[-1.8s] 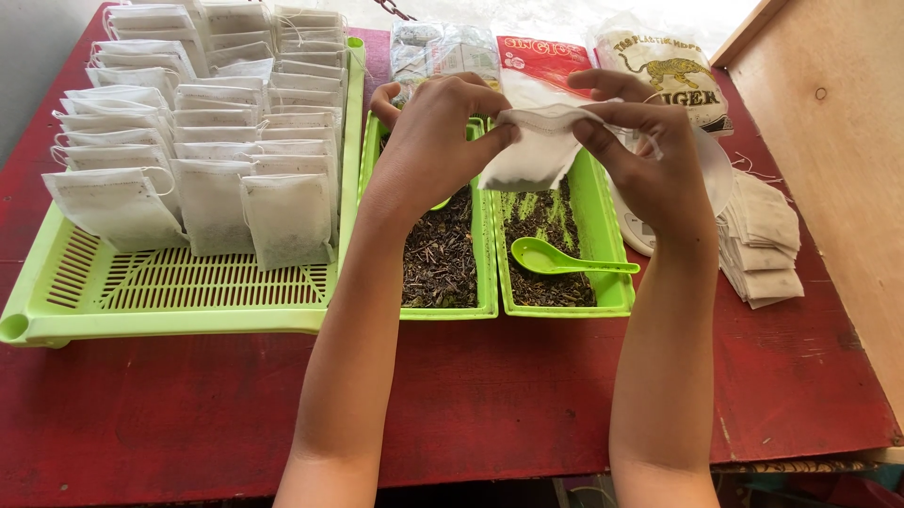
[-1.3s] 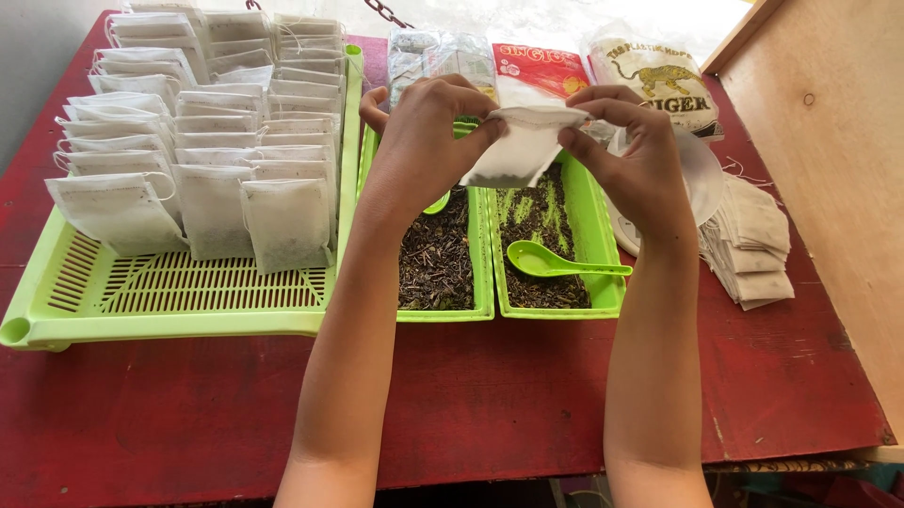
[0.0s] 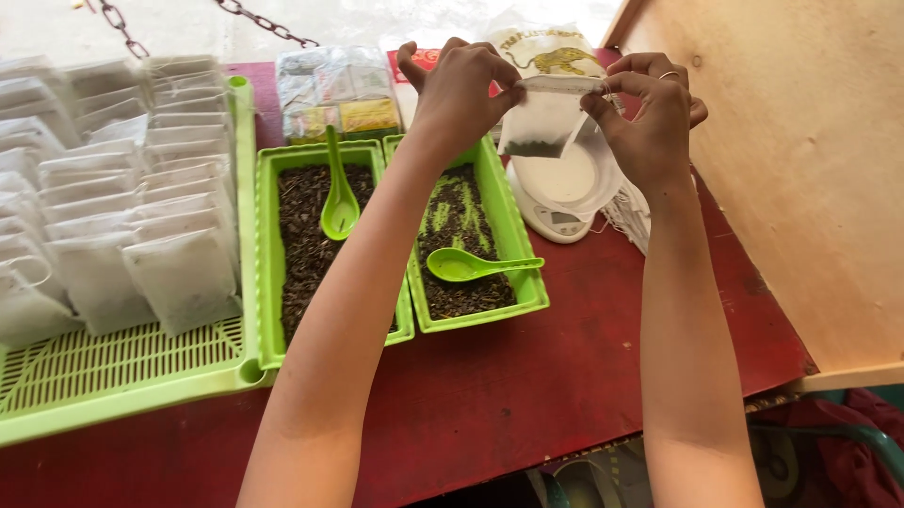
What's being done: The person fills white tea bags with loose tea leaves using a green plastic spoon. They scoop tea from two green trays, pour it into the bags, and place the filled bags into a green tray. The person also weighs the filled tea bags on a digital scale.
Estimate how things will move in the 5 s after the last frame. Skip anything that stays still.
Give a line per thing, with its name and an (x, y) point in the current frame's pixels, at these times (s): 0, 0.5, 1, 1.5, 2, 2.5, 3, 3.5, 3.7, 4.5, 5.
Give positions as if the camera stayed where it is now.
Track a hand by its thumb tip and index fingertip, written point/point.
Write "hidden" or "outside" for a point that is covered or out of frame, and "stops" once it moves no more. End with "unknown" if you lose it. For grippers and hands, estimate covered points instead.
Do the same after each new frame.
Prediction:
white tea bag: (544, 119) (584, 128) (574, 129) (574, 126) (574, 126) (574, 127) (584, 129) (522, 91) (428, 89) outside outside
left hand: (522, 91)/(520, 100) (559, 100)/(563, 111) (549, 105)/(546, 91) (534, 107)/(530, 101) (550, 117)/(538, 99) (560, 117)/(547, 106) (560, 109)/(564, 109) (488, 80)/(485, 80) (393, 75)/(388, 75) outside outside
right hand: (581, 104)/(590, 92) (617, 117)/(623, 119) (615, 120)/(615, 118) (630, 140)/(629, 136) (616, 139)/(616, 130) (602, 123)/(604, 114) (613, 123)/(618, 121) (562, 81)/(564, 73) (474, 74)/(474, 66) (27, 278)/(26, 266) (23, 314)/(39, 311)

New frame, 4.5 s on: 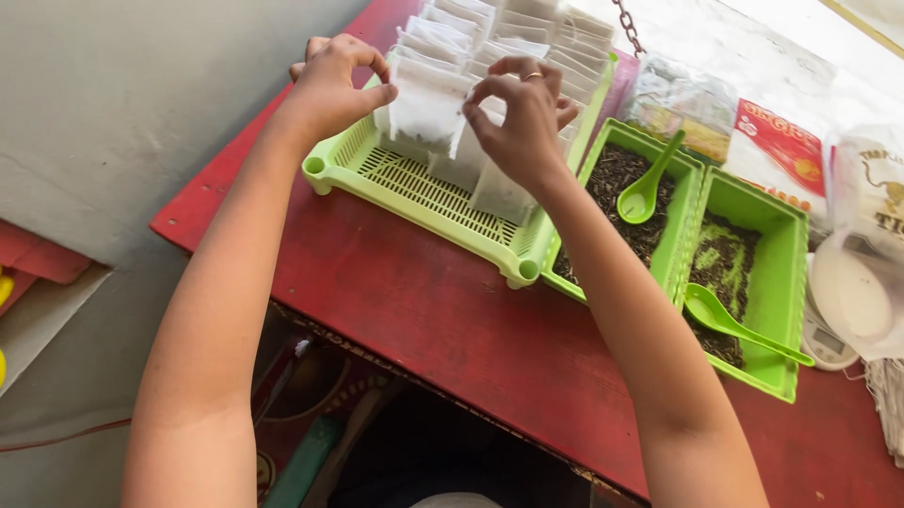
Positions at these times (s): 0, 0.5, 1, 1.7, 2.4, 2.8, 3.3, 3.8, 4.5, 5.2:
white tea bag: (427, 107) (394, 130) (407, 130) stops
white tea bag: hidden hidden hidden hidden hidden hidden outside outside outside (869, 175)
left hand: (394, 93)/(389, 90) (367, 113)/(362, 110) (438, 81)/(437, 61) (880, 258)/(886, 255) outside outside outside outside outside (880, 108)/(798, 143)
right hand: (466, 112)/(471, 104) (427, 131)/(432, 135) (496, 123)/(501, 116) outside outside outside outside outside outside outside/(889, 179)

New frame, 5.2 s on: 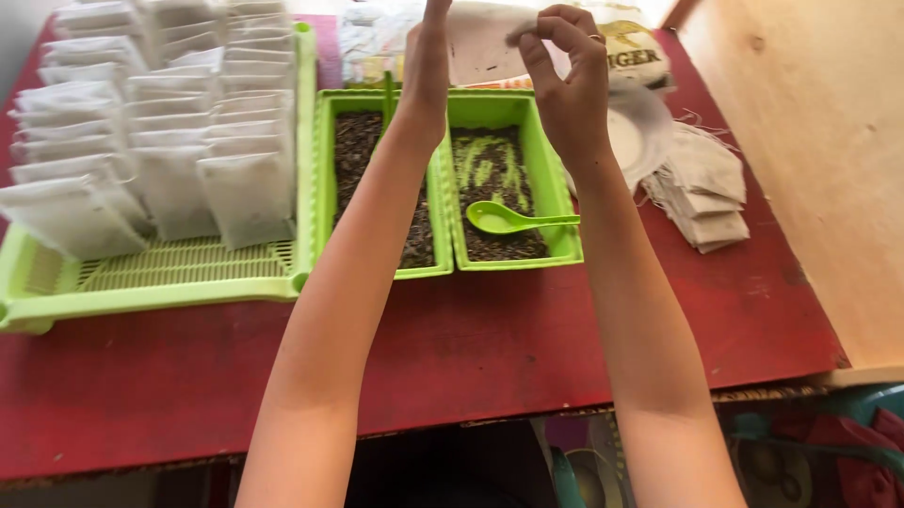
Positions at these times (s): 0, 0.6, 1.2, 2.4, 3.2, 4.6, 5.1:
white tea bag: (492, 45) (410, 93) (415, 135) (420, 143) (415, 128) (417, 126) (417, 109)
left hand: outside/(431, 43) (406, 69)/(401, 69) (408, 109)/(413, 108) (407, 109)/(407, 115) (400, 106)/(394, 102) (403, 98)/(393, 101) (431, 171)/(405, 149)
right hand: (525, 37)/(508, 41) (448, 87)/(436, 51) (421, 114)/(419, 110) (424, 118)/(422, 112) (452, 89)/(428, 81) (431, 103)/(439, 95) (440, 86)/(447, 74)

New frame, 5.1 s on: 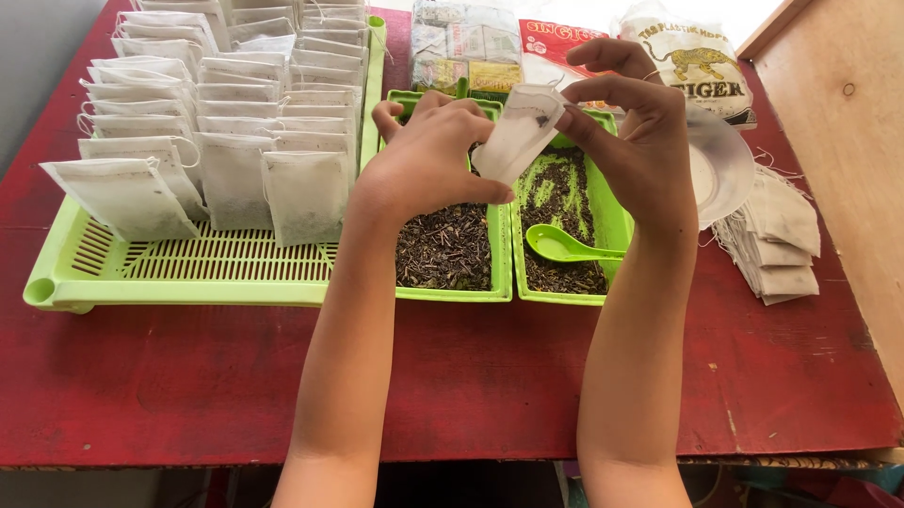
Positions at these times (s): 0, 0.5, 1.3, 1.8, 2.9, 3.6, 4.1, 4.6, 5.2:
white tea bag: (518, 134) (510, 145) (489, 140) (493, 145) (493, 148) (504, 159) (505, 161) (506, 169) (516, 184)
green plastic spoon: (568, 247) (568, 247) (568, 248) (557, 211) (569, 215) (585, 242) (575, 237) (598, 200) (587, 152)
left hand: (516, 199)/(487, 171) (546, 187)/(515, 88) (459, 172)/(469, 149) (460, 170)/(473, 150) (482, 173)/(471, 153) (485, 180)/(478, 170) (488, 180)/(476, 172) (487, 188)/(478, 183) (508, 222)/(483, 206)
right hand: (550, 113)/(559, 100) (540, 116)/(546, 107) (593, 265)/(610, 243) (594, 183)/(592, 185) (586, 195)/(593, 185) (585, 216)/(600, 211) (578, 190)/(612, 211) (635, 141)/(634, 158) (650, 93)/(646, 133)

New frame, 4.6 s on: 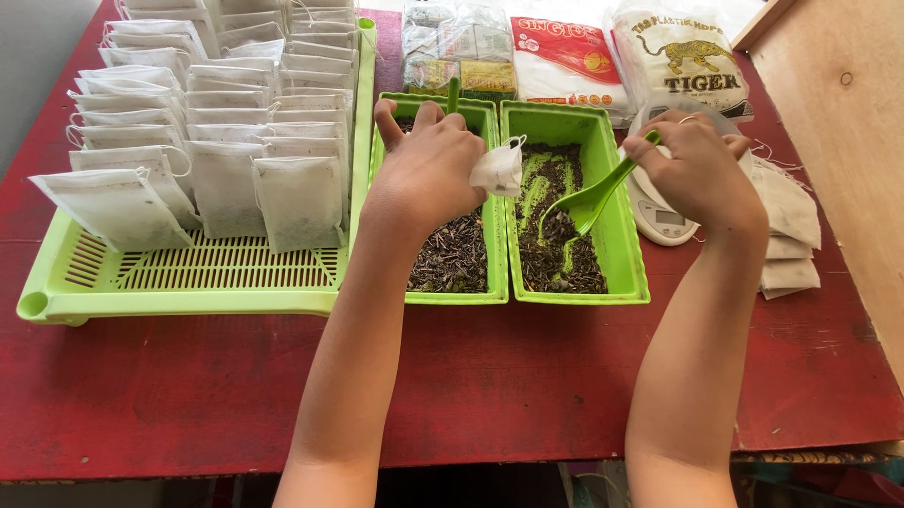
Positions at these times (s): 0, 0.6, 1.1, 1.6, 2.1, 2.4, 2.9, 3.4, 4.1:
white tea bag: (499, 171) (509, 185) (511, 140) (484, 126) (491, 136) (494, 138) (512, 138) (532, 138) (519, 124)
green plastic spoon: (593, 199) (579, 152) (565, 104) (587, 198) (559, 226) (561, 235) stops
left hand: (480, 191)/(471, 185) (502, 224)/(476, 208) (525, 169)/(497, 154) (493, 149)/(457, 136) (497, 166)/(464, 144) (500, 166)/(468, 148) (534, 147)/(498, 154) (504, 126)/(501, 128) (505, 101)/(504, 114)
right hand: (629, 139)/(629, 156) (642, 91)/(639, 131) (628, 109)/(622, 100) (626, 139)/(645, 142) (586, 186)/(606, 191) (600, 223)/(615, 225) (527, 148)/(525, 136) (579, 114)/(570, 105) (555, 135)/(568, 75)

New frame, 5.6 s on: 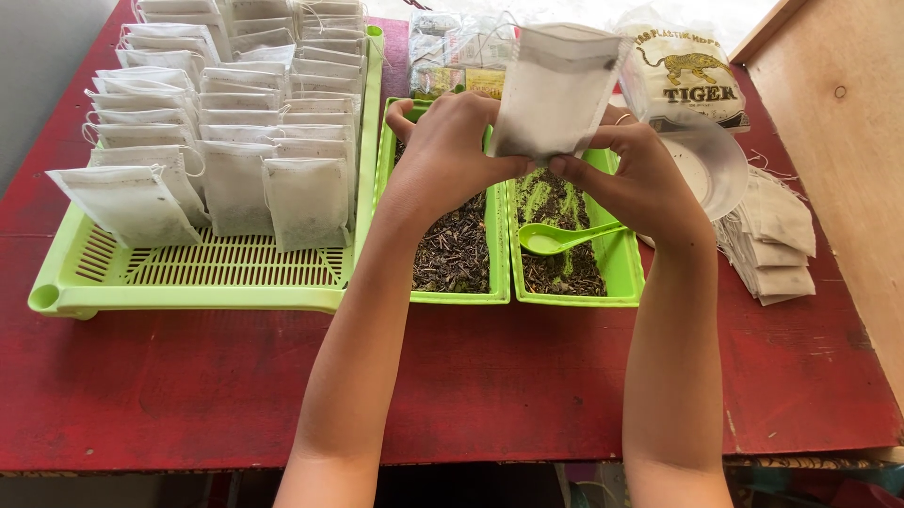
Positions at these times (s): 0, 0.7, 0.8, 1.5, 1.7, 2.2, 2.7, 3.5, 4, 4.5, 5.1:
white tea bag: (555, 93) (568, 112) (567, 138) (562, 137) (547, 150) (542, 170) (543, 170) (536, 156) (529, 175) (537, 167) (530, 168)
left hand: (534, 166)/(504, 166) (536, 150)/(523, 164) (539, 161)/(521, 154) (537, 167)/(523, 126) (540, 131)/(528, 116) (544, 142)/(536, 140) (550, 160)/(520, 126) (520, 145)/(497, 88) (533, 146)/(531, 147) (506, 162)/(489, 103) (557, 184)/(540, 119)
right hand: (545, 162)/(540, 157) (549, 164)/(543, 157) (548, 169)/(546, 155) (581, 135)/(585, 128) (565, 146)/(572, 136) (549, 155)/(563, 143) (548, 150)/(569, 146) (562, 140)/(570, 133) (545, 153)/(567, 146) (557, 149)/(563, 143) (561, 147)/(565, 137)

